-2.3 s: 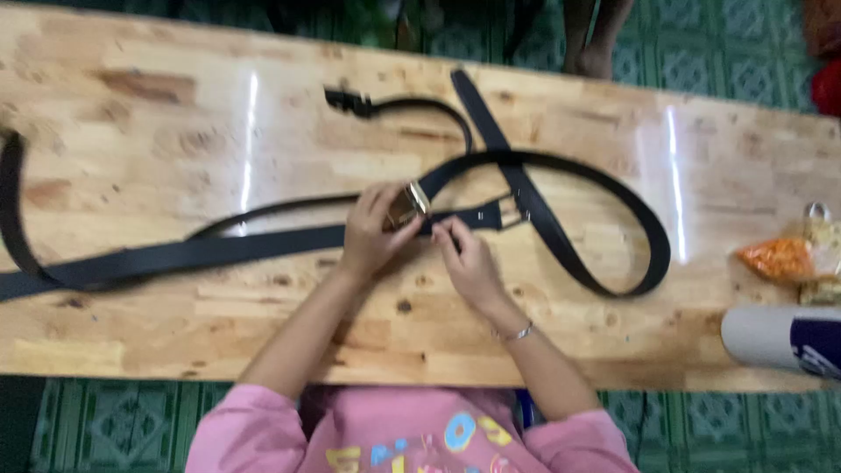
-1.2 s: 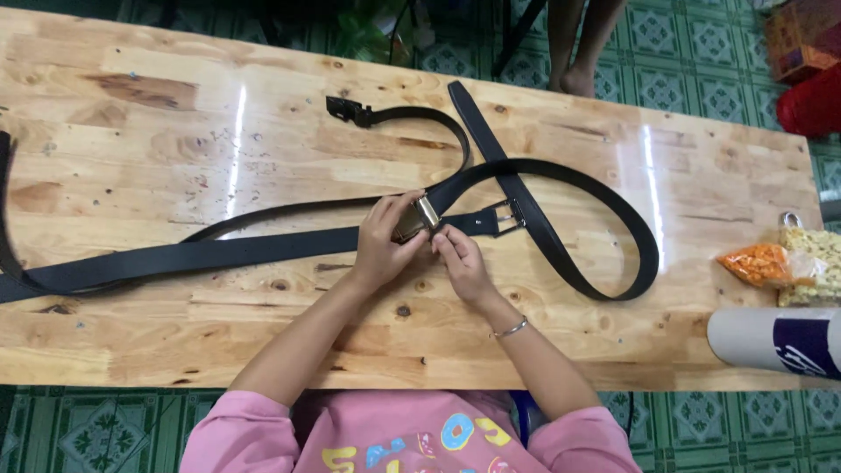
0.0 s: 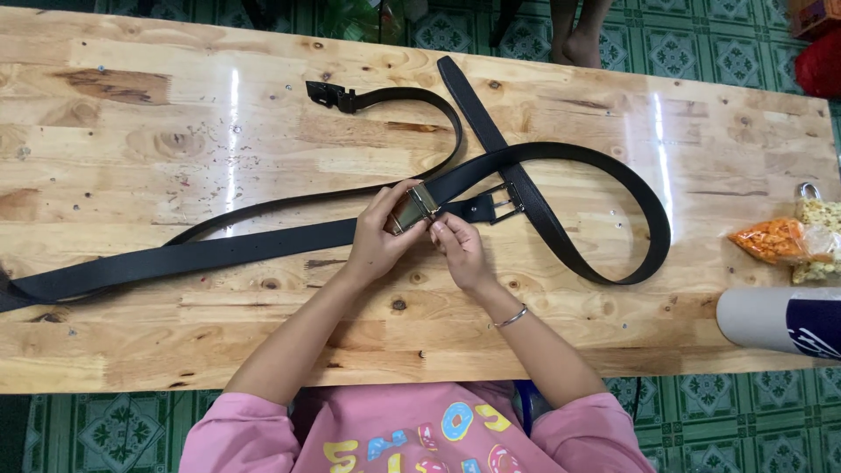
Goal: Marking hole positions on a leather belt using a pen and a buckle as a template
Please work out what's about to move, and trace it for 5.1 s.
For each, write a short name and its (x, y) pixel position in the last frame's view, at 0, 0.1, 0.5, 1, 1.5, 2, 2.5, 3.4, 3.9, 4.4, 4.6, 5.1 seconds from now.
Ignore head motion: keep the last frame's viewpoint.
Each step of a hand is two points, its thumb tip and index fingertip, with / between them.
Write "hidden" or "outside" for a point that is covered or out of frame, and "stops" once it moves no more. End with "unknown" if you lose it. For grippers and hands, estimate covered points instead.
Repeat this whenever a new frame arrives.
black belt with gold buckle: (549, 150) (550, 151) (552, 152) (549, 154) (550, 152) (552, 151) (555, 151) (571, 156) (572, 158) (567, 156) (565, 159) (566, 165)
left hand: (427, 222)/(420, 179) (428, 220)/(420, 180) (428, 222)/(418, 182) (428, 222)/(416, 181) (426, 221)/(416, 181) (428, 220)/(419, 181) (430, 223)/(421, 183) (426, 223)/(409, 193) (441, 230)/(418, 186) stops
right hand: (435, 220)/(431, 238) (438, 221)/(433, 240) (436, 223)/(433, 240) (437, 223)/(433, 241) (441, 231)/(435, 241) (448, 220)/(440, 231) (463, 208)/(447, 212) (448, 206)/(453, 199) (445, 207)/(456, 201) (447, 209)/(459, 200) (448, 210)/(459, 203) (456, 209)/(461, 206)

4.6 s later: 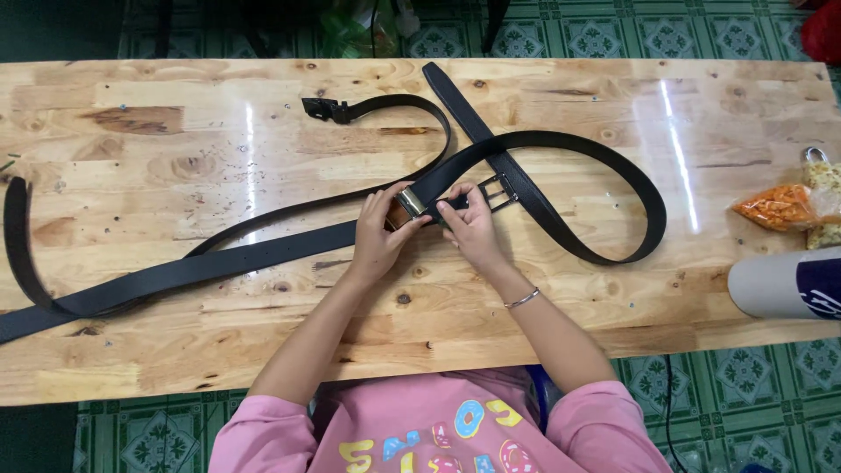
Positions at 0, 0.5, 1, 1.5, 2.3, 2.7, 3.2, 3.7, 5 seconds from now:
green-handled screwdriver: (443, 219) (452, 223) (471, 205) (462, 200) (459, 199) (467, 195) (537, 154) (519, 155) (508, 162)
left hand: (430, 218)/(409, 181) (426, 214)/(405, 180) (433, 224)/(411, 184) (432, 230)/(420, 194) (429, 225)/(417, 194) (429, 227)/(419, 192) (410, 210)/(405, 196) (408, 221)/(414, 194) (417, 182)/(402, 173)
right hand: (442, 203)/(452, 195) (447, 200)/(452, 197) (455, 201)/(464, 196) (437, 215)/(447, 197) (427, 222)/(445, 197) (446, 202)/(454, 191) (532, 159)/(523, 168) (515, 161)/(507, 171) (501, 166)/(498, 177)

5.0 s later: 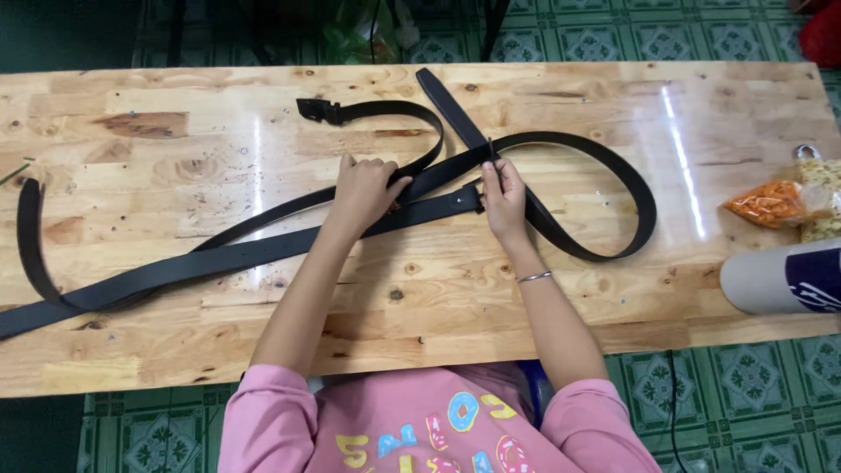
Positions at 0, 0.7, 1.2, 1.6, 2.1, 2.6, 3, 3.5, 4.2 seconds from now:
narrow black belt with black buckle: (279, 212) (287, 253) (278, 254) (280, 250) (275, 252) (289, 260) stops
green-handled screwdriver: (494, 162) (504, 171) (451, 197) (457, 200) (445, 211) (493, 159) (467, 172) (476, 190) (465, 201)
left hand: (406, 181)/(392, 173) (397, 264)/(429, 241) (409, 318)/(420, 294) (414, 208)/(414, 194) (378, 179)/(396, 168) (422, 249)/(426, 258) (417, 224)/(410, 207) (423, 236)/(416, 212) (419, 229)/(408, 207)
right hand: (487, 165)/(484, 176) (468, 172)/(494, 173) (418, 220)/(440, 207) (428, 205)/(448, 209) (409, 237)/(438, 226) (491, 168)/(499, 157) (477, 180)/(466, 165) (492, 174)/(469, 185) (477, 184)/(458, 199)

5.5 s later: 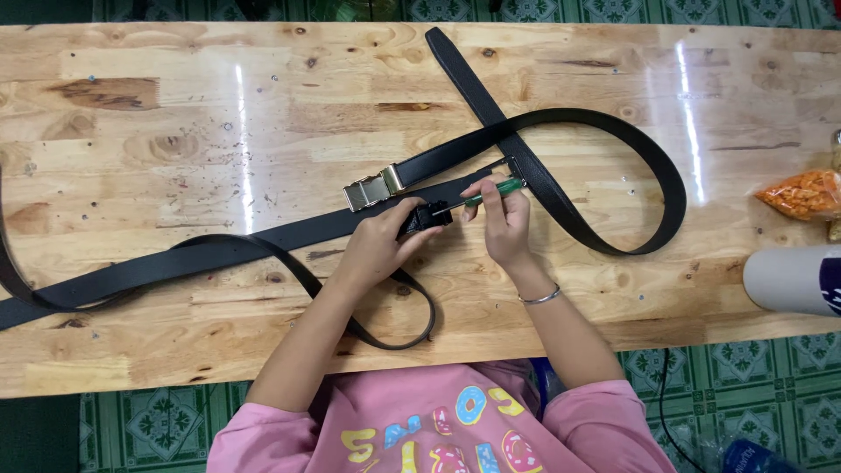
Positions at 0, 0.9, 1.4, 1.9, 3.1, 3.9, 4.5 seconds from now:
green-handled screwdriver: (484, 196) (471, 215) (480, 205) (485, 194) (468, 223) (439, 241) (492, 179)
right hand: (486, 182)/(464, 195) (459, 210)/(447, 213) (471, 198)/(452, 207) (496, 182)/(470, 191) (451, 221)/(443, 220) (421, 242)/(427, 231) (504, 172)/(485, 169)

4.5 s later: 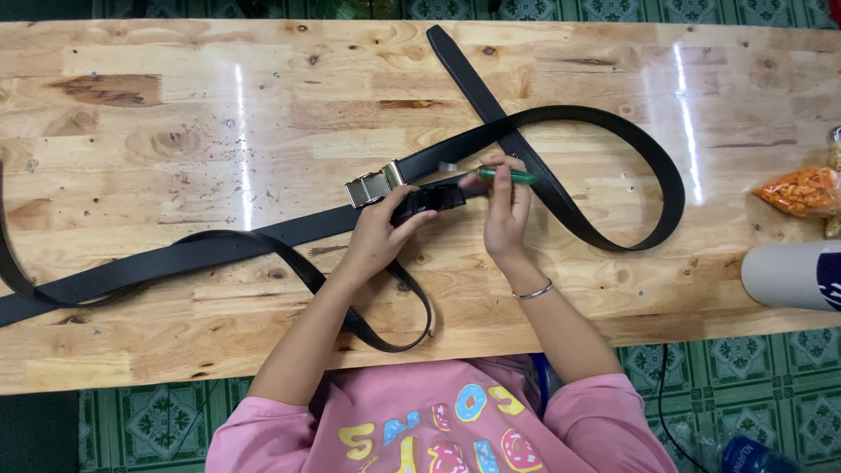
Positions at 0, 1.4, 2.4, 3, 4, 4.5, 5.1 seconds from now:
green-handled screwdriver: (494, 173) (466, 202) (483, 187) (491, 193) (484, 194) (480, 198) (482, 202)
left hand: (433, 215)/(421, 190) (421, 217)/(433, 214) (420, 203)/(443, 256) (435, 232)/(457, 230) (434, 222)/(457, 227) (440, 223)/(455, 231) (442, 226)/(454, 236)
right hand: (505, 167)/(486, 164) (458, 198)/(448, 194) (479, 184)/(470, 183) (488, 192)/(478, 191) (479, 192)/(471, 188) (476, 193)/(466, 192) (475, 199)/(465, 198)

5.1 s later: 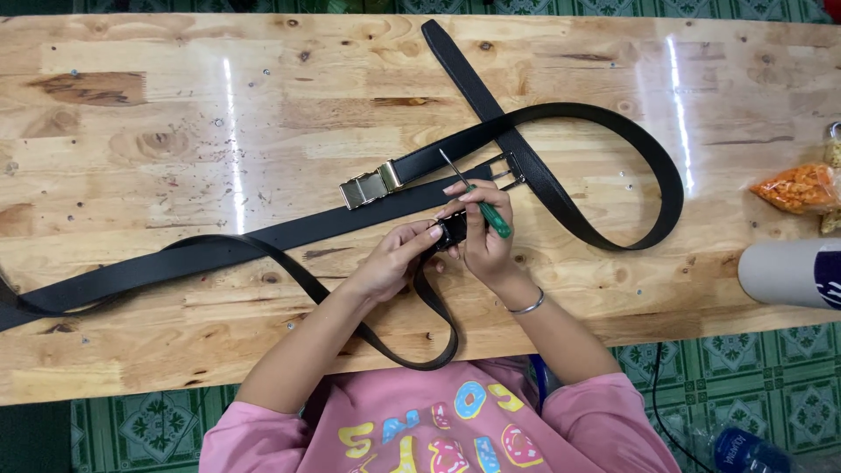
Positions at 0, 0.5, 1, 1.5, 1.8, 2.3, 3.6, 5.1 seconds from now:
green-handled screwdriver: (484, 205) (481, 203) (467, 186) (451, 194) (463, 192) (472, 183) stops
left hand: (443, 230)/(455, 239) (447, 229)/(460, 240) (424, 207)/(443, 222) (419, 205)/(444, 221) (423, 206)/(443, 213) (418, 201)/(434, 194) (408, 199)/(422, 175) (436, 218)/(450, 209)
right hand: (477, 202)/(466, 201) (473, 200)/(463, 199) (461, 178)/(455, 177) (444, 182)/(437, 181) (459, 185)/(451, 180) (465, 176)/(455, 170) (463, 174)/(451, 173) (456, 179)/(450, 171)

